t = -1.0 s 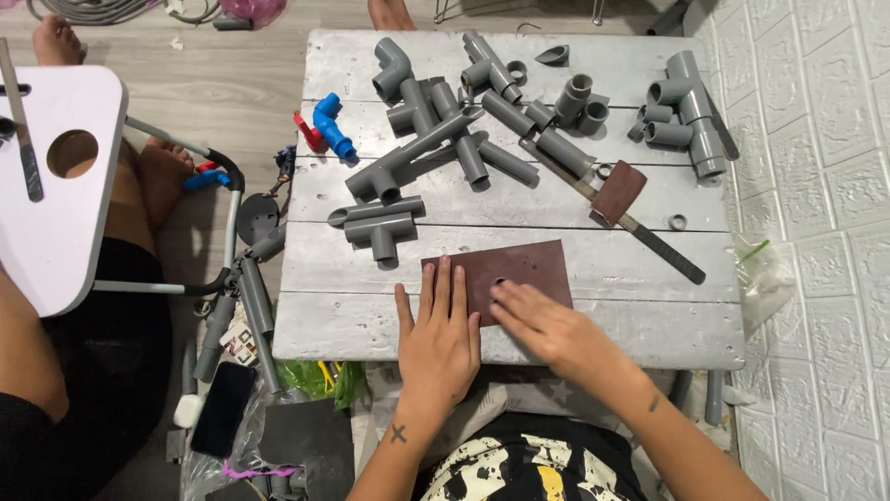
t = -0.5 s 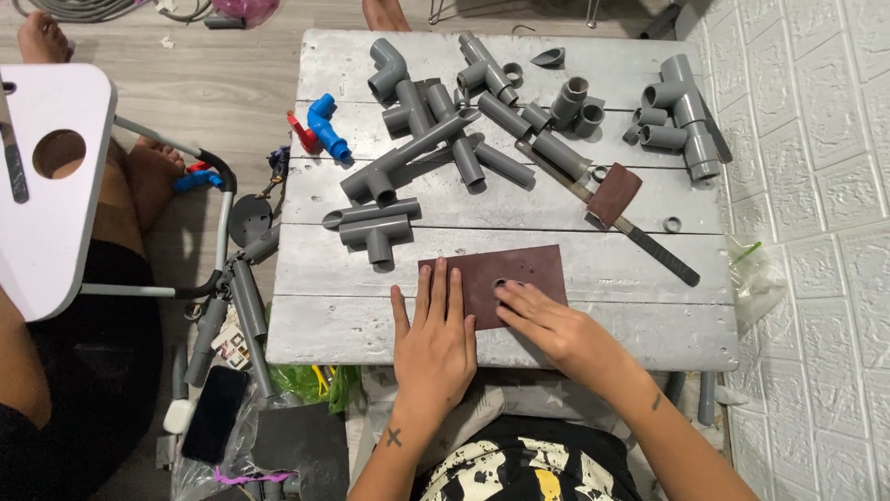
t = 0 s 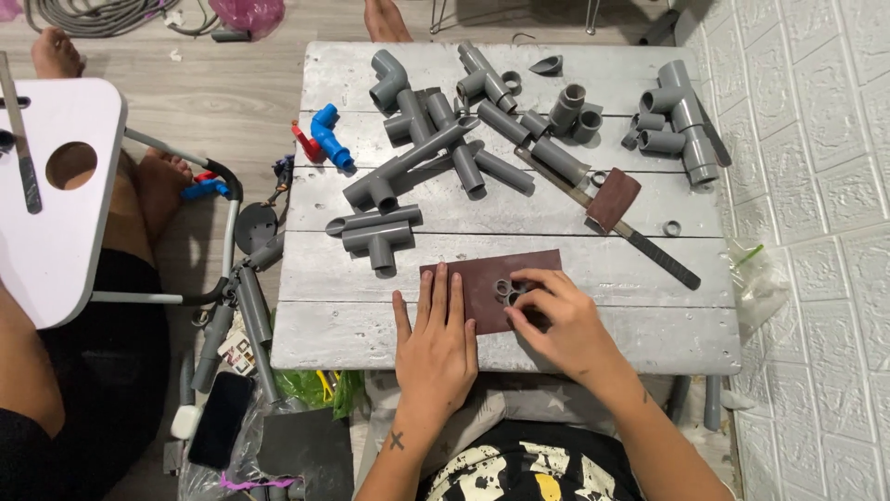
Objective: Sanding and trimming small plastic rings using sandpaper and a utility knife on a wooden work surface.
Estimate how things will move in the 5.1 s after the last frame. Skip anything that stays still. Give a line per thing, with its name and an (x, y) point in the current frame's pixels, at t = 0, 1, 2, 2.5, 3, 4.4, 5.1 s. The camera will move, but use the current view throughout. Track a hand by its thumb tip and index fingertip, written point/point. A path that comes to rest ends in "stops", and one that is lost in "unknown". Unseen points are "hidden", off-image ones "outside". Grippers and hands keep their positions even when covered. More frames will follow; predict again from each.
cluster of four gray plastic rings: (510, 292) (536, 311) (548, 338) (612, 327) (608, 342) (513, 305) (512, 306)
left hand: (470, 321)/(453, 275) (509, 344)/(509, 325) (516, 335)/(517, 343) (565, 384)/(566, 381) (567, 354)/(571, 334) (476, 319)/(461, 278) (481, 317)/(469, 277)
right hand: (512, 315)/(518, 312) (564, 324)/(531, 294) (563, 361)/(580, 343) (638, 349)/(646, 317) (628, 363)/(635, 323) (521, 333)/(522, 288) (523, 317)/(493, 297)

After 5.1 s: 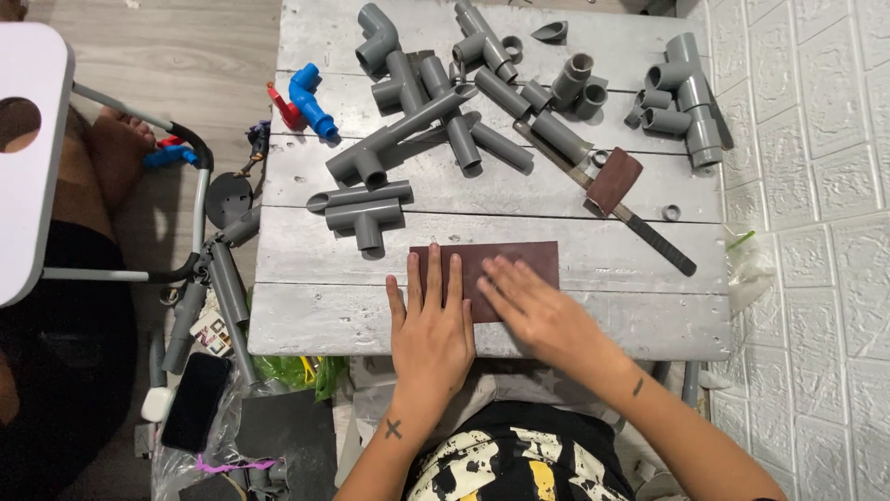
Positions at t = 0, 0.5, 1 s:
right hand: (510, 299)/(480, 278) (515, 303)/(496, 273) (528, 304)/(501, 277)

